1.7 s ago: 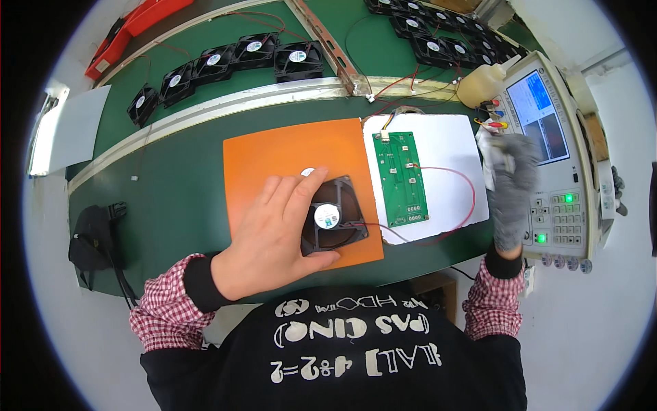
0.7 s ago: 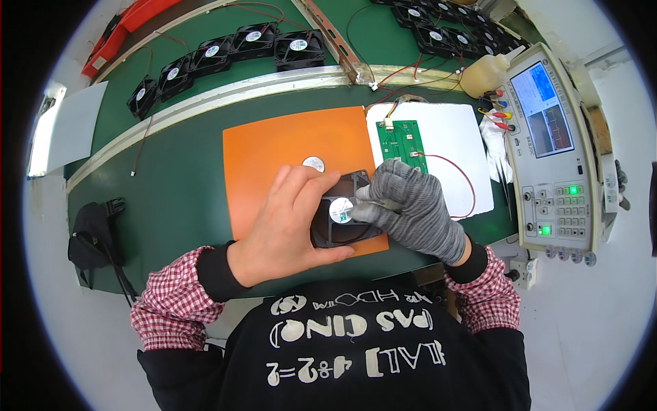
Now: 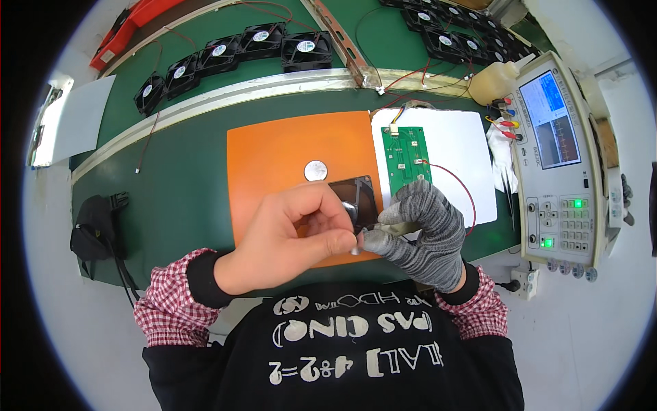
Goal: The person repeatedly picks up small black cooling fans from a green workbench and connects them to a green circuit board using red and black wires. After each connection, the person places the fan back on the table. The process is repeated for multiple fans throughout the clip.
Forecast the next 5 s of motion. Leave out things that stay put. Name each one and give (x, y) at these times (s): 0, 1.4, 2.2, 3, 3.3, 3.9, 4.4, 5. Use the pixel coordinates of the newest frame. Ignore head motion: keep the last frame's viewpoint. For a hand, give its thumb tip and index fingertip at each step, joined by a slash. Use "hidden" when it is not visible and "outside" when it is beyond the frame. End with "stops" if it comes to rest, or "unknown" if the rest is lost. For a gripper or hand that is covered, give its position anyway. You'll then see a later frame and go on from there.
black cooling fan: (347, 208) (342, 212) (344, 212) (396, 269) (345, 264) (436, 27) stops
black cooling fan: (307, 51) (307, 51) (307, 51) (307, 51) (307, 51) (312, 45) (231, 63) (335, 176)
cream utility knife: (395, 227) (376, 215) (373, 214) (484, 187) stops
left hand: (347, 237)/(346, 236) (337, 259)/(336, 177) (334, 256)/(338, 206) (345, 300)/(363, 221) (284, 290)/(344, 264) (325, 75)/(318, 25) (237, 109)/(233, 33) (331, 226)/(344, 141)
right hand: (361, 244)/(391, 218) (368, 222)/(371, 200) (370, 220)/(370, 199) (412, 170)/(415, 161) (409, 168)/(411, 160) (446, 148)/(453, 132) (441, 159)/(437, 146) (408, 171)/(420, 163)

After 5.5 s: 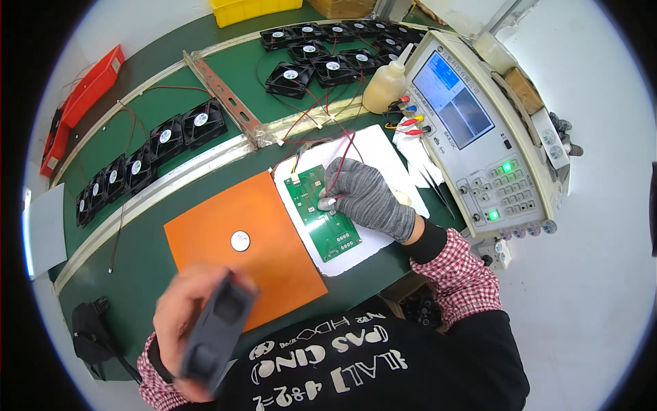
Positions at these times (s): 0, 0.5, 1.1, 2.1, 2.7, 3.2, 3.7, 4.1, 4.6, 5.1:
black cooling fan: (219, 329) (245, 205) (279, 42) (279, 42) (279, 42) (279, 42) (279, 42) hidden hidden hidden
black cooling fan: (203, 123) (203, 123) (292, 235) (253, 248) (227, 304) (283, 137) (279, 66) stops
black cooling fan: (166, 140) (166, 140) (166, 140) (166, 140) (166, 140) (166, 140) (237, 128) (239, 262) (268, 271) (272, 273)
cream utility knife: (401, 197) (401, 197) (401, 197) (401, 197) (401, 197) (401, 197) (401, 197) (431, 165) (295, 263) (289, 264)
left hand: (239, 389)/(220, 265) (265, 237)/(242, 158) (295, 247)/(314, 193) (279, 287)/(250, 209) (259, 382)/(233, 257) (283, 180)/(273, 101) (234, 167)/(246, 105) (208, 254)/(209, 208) (289, 305)/(252, 240) (290, 302)/(253, 244)
right hand: (322, 207)/(333, 196) (327, 201)/(331, 191) (325, 224)/(287, 182) (333, 202)/(326, 195) (331, 204)/(326, 196) (336, 198)/(336, 190) (396, 190)/(395, 166) (440, 164)/(436, 145) (304, 263)/(299, 242) (297, 273)/(294, 255)

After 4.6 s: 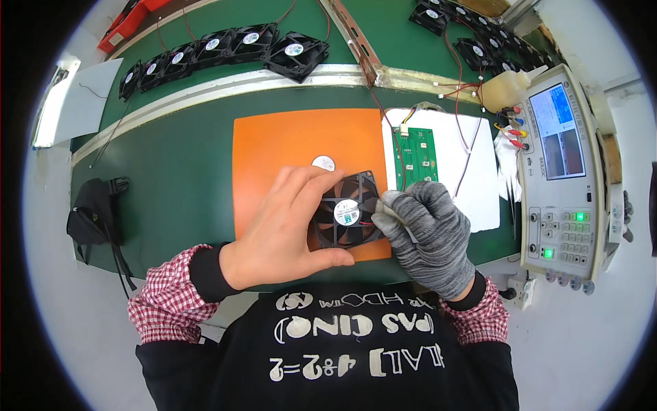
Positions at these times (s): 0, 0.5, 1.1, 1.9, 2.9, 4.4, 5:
black cooling fan: (347, 211) (346, 215) (353, 215) (347, 217) (349, 219) (355, 221) (277, 105)
cream utility knife: (390, 214) (381, 212) (407, 231) (382, 248) (379, 221) (457, 174) (471, 179)
left hand: (346, 256)/(342, 171) (346, 253)/(339, 176) (350, 241)/(352, 202) (340, 216)/(341, 188) (341, 260)/(343, 185) (343, 260)/(349, 190) (265, 131)/(256, 65)
right hand: (383, 218)/(390, 194) (372, 225)/(376, 206) (371, 245)/(400, 220) (353, 261)/(374, 241) (374, 229)/(377, 208) (450, 185)/(457, 165) (437, 164)/(433, 155)

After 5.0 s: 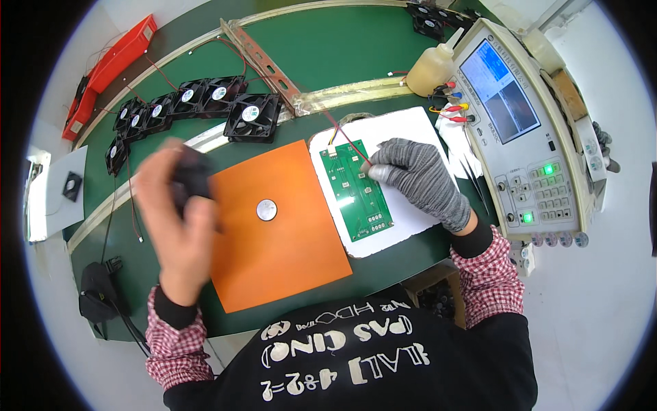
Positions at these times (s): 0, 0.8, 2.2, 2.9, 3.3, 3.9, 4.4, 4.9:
black cooling fan: (193, 183) (274, 260) (375, 7) stops
black cooling fan: (253, 117) (253, 117) (262, 228) (282, 217) (230, 269) (335, 13) stops
black cooling fan: (223, 96) (223, 96) (223, 96) (223, 96) (223, 96) (278, 117) (190, 180) (271, 223)
cream utility knife: (413, 174) (434, 174) (434, 174) (434, 174) (434, 174) (434, 174) hidden hidden
left hand: (199, 201)/(175, 149) (281, 289)/(259, 221) (272, 246)/(258, 182) (303, 256)/(282, 177) (266, 303)/(225, 210) (280, 165)/(271, 165) (200, 204)/(197, 225) (270, 266)/(275, 179)
right hand: (374, 172)/(369, 164) (361, 183)/(368, 174) (374, 198)/(353, 183) (363, 184)/(368, 174) (359, 186)/(364, 174) (361, 180)/(372, 131) (369, 174)/(365, 164) (371, 177)/(359, 167)

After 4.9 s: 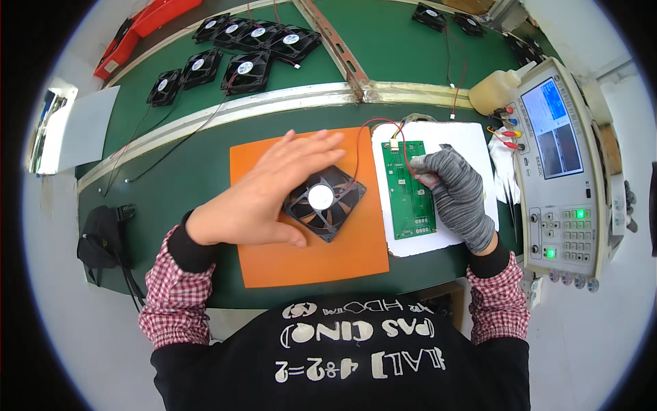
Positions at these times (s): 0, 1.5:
black cooling fan: (295, 43) (335, 69)
left hand: (309, 244)/(340, 157) (322, 100)/(321, 98)
right hand: (425, 178)/(417, 166) (433, 176)/(441, 149)

